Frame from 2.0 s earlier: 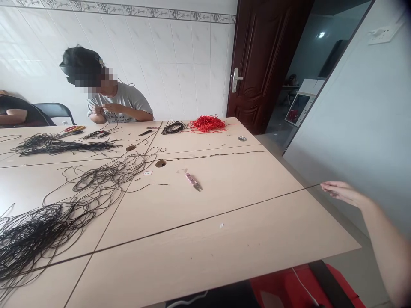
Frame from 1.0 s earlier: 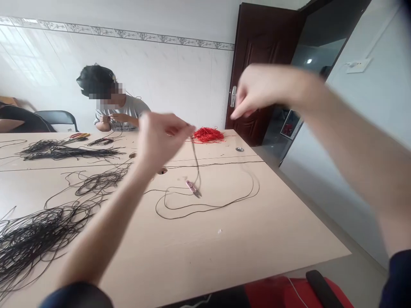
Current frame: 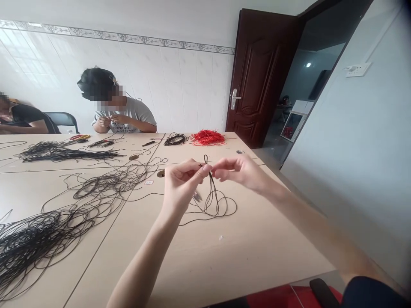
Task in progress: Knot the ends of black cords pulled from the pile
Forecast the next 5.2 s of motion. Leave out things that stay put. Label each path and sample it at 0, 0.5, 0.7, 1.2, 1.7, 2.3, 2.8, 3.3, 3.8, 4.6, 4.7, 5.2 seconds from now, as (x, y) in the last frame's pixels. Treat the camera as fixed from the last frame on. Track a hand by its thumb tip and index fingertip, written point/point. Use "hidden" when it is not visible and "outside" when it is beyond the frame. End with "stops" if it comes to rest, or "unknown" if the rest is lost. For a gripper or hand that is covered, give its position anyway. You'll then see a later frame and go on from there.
left hand: (210, 168)/(210, 174) (204, 170)/(205, 177) (206, 170)/(207, 175) (210, 167)/(209, 175) (217, 172)/(218, 167) (210, 167)/(213, 166) (208, 166)/(210, 168) (209, 166)/(208, 172) (209, 168)/(205, 176) stops
right hand: (213, 174)/(209, 171) (207, 176)/(205, 175) (211, 176)/(209, 176) (212, 175)/(214, 178) (220, 174)/(222, 178) (217, 177)/(220, 183) (211, 171)/(200, 172) (208, 175)/(205, 181) (208, 176)/(207, 183) (207, 177)/(205, 182) (207, 179)/(204, 182) (207, 181)/(203, 183)

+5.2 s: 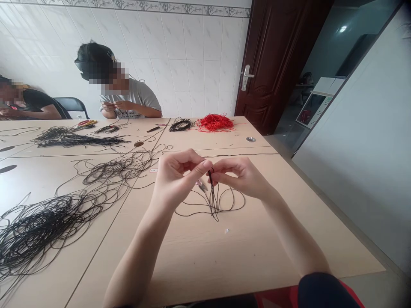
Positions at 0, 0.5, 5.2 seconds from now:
long black cord: (213, 193) (214, 194) (161, 195)
right hand: (211, 177)/(207, 179) (210, 184)/(206, 182) (291, 201)/(287, 202)

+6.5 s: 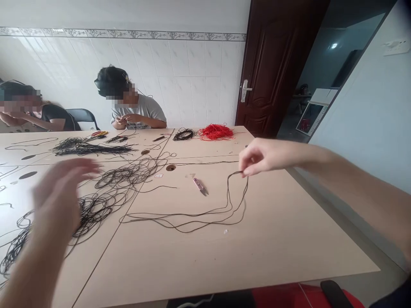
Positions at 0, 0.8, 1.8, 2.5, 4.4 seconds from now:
long black cord: (209, 219) (221, 223) (214, 215) (213, 219) (202, 198)
left hand: (94, 171)/(103, 170) (221, 194)/(224, 206) (216, 187)/(214, 202) (220, 191)/(217, 204) (154, 188)/(156, 182)
right hand: (246, 177)/(245, 179) (229, 197)/(235, 202) (222, 191)/(226, 195) (223, 190)/(227, 194) (247, 106)/(248, 125)

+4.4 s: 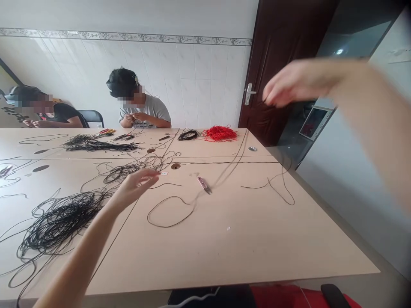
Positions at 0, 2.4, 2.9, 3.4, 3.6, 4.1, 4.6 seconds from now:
long black cord: (209, 192) (229, 161) (234, 160) (222, 193) (224, 202) (228, 201) (226, 199)
left hand: (164, 182)/(165, 176) (212, 197)/(216, 197) (221, 198)/(225, 199) (204, 151)/(209, 154) (225, 171)/(225, 181) (228, 179)/(226, 191) (221, 179)/(222, 191)

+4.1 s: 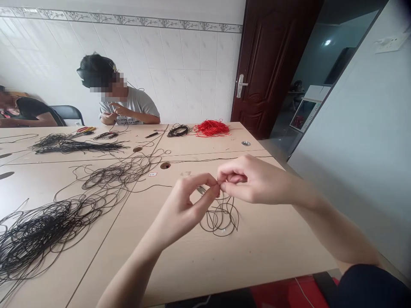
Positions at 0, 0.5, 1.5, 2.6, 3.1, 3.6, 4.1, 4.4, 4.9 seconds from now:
long black cord: (220, 213) (218, 213) (219, 215) (216, 205) (215, 207) (219, 198) (226, 201) (224, 191) (217, 202)
left hand: (220, 186)/(218, 200) (211, 187)/(213, 202) (217, 193)/(219, 212) (205, 191)/(212, 189) (202, 183)/(207, 178) (205, 184)/(210, 184) (229, 185)/(232, 192) (211, 178)/(212, 189) (197, 187)/(217, 188)
right hand: (228, 188)/(231, 194) (222, 190)/(225, 197) (227, 199)/(231, 207) (227, 194)/(227, 199) (225, 199)/(225, 205) (224, 175)/(224, 182) (230, 164)/(230, 172) (248, 149)/(246, 157) (221, 187)/(221, 194)

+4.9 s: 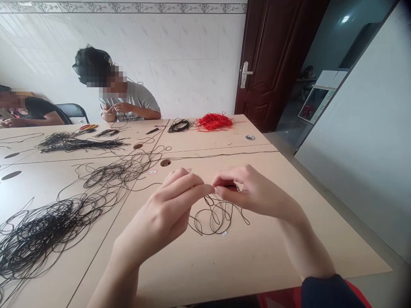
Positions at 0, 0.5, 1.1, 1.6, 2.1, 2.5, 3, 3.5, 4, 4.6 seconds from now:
left hand: (191, 194)/(213, 195) (198, 195)/(214, 202) (206, 195)/(212, 194) (206, 190)/(210, 193) (207, 188)/(207, 195) (206, 193)/(215, 195) (207, 198)/(214, 199) (209, 196)/(214, 201) (207, 198)/(215, 200) (207, 202)/(212, 207)

